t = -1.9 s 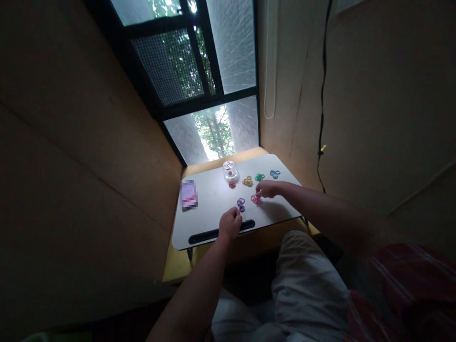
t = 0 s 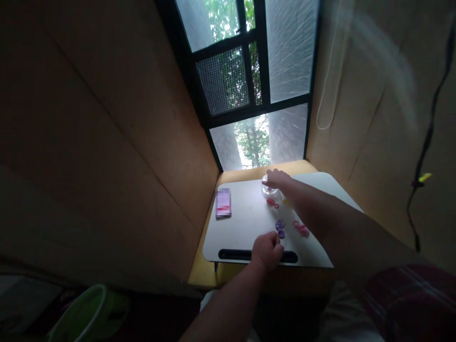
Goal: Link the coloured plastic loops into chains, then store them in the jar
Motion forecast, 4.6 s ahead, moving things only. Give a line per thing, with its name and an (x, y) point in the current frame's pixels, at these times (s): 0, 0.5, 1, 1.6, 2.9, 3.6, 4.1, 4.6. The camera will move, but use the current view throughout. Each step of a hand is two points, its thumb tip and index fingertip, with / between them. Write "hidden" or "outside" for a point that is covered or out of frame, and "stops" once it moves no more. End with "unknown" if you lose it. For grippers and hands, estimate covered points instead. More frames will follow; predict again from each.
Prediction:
clear plastic jar: (270, 190) (271, 191) (302, 223) (292, 275) (290, 297) (285, 275) (259, 230) (257, 226)
round clear jar lid: (268, 180) (269, 181) (304, 210) (292, 260) (294, 298) (287, 259) (259, 224) (253, 219)
left hand: (278, 247)/(276, 249) (276, 245)/(276, 247) (280, 232)/(277, 228) (306, 292)/(278, 251) (268, 271)/(301, 274) (301, 298)/(272, 241) (275, 245)/(255, 212) unknown
right hand: (262, 183)/(268, 175) (265, 181)/(270, 175) (300, 208)/(303, 203) (289, 253)/(295, 249) (294, 312)/(284, 270) (285, 265)/(284, 244) (264, 235)/(255, 218) unknown

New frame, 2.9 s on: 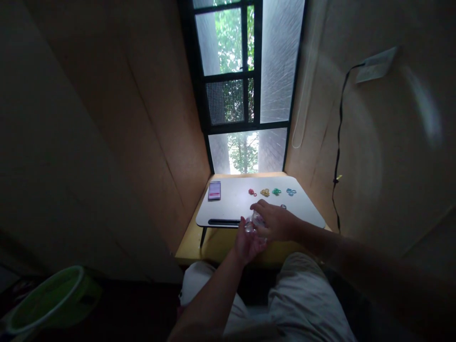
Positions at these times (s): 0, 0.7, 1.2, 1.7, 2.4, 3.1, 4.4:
clear plastic jar: (254, 226) (253, 215) (241, 201) stops
round clear jar lid: (255, 217) (254, 202) (241, 194) (237, 193) (233, 192) (234, 190) (235, 188)
left hand: (243, 214)/(263, 220) (259, 220)/(248, 200) (250, 210)/(239, 190) unknown
right hand: (254, 226)/(252, 211) (253, 207)/(255, 200) (244, 202)/(239, 193) unknown

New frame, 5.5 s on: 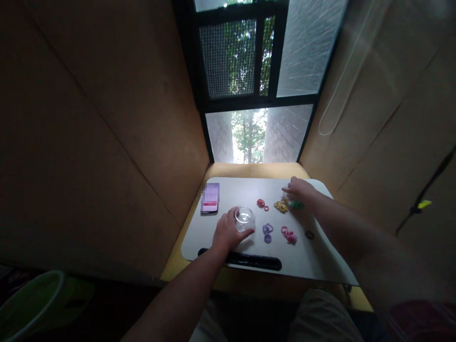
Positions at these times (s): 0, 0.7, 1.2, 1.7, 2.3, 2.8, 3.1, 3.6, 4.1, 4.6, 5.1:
bunch of red plastic loops: (261, 202) (261, 202) (259, 204) (256, 203) (255, 204) (254, 205) (253, 205) (252, 206) (251, 203) (249, 200) (247, 196)
right hand: (283, 188)/(289, 184) (270, 207)/(254, 196) (267, 210)/(259, 208) (260, 209)/(258, 208) (257, 206)/(255, 205) (252, 204)/(253, 202) (252, 205)/(254, 205) (252, 205)/(254, 204) (250, 206)/(252, 203) (248, 207)/(249, 202) (252, 200)/(246, 200)

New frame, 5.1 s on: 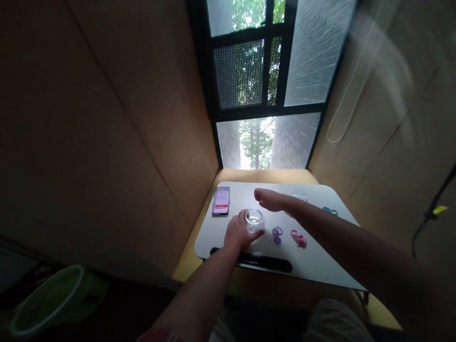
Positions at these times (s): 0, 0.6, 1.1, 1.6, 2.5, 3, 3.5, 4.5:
bunch of red plastic loops: (257, 199) (253, 209) (254, 213) (252, 214) (253, 212) (253, 210) (254, 205) hidden
right hand: (262, 203)/(257, 202) (260, 213)/(254, 215) (256, 213)/(250, 214) (252, 213)/(250, 214) (253, 211)/(248, 213) (251, 209)/(251, 211) (255, 204)/(253, 209) unknown

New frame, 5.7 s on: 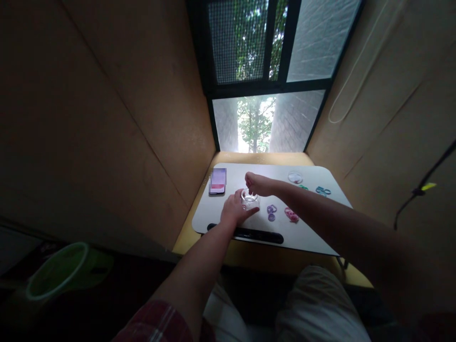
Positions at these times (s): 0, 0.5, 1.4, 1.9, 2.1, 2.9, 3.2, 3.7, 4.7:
bunch of red plastic loops: (249, 190) (249, 187) (250, 188) (247, 186) (244, 182) (249, 182) (251, 186) (252, 190) (249, 191)
right hand: (250, 191)/(247, 185) (249, 184)/(248, 180) (251, 187)/(249, 182) (242, 182)/(242, 184) (241, 178)/(243, 180) (245, 177)/(247, 178) (250, 183)/(247, 186) (252, 190)/(252, 193) (250, 190)/(250, 193)

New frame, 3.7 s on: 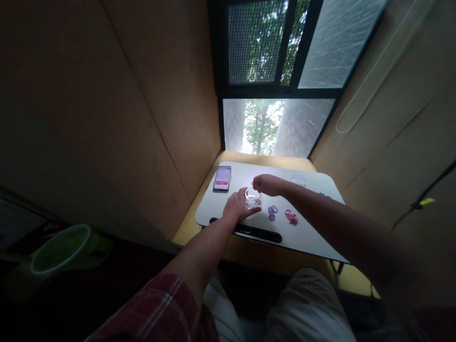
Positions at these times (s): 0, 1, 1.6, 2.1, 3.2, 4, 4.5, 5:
bunch of red plastic loops: (256, 189) (253, 189) (253, 190) (255, 190) (253, 202) stops
right hand: (256, 189)/(256, 192) (254, 189)/(253, 192) (253, 188)/(252, 188) (252, 184)/(252, 189) (253, 186)/(248, 190) (247, 188)/(247, 194) (244, 186)/(244, 192) (251, 183)/(255, 193)

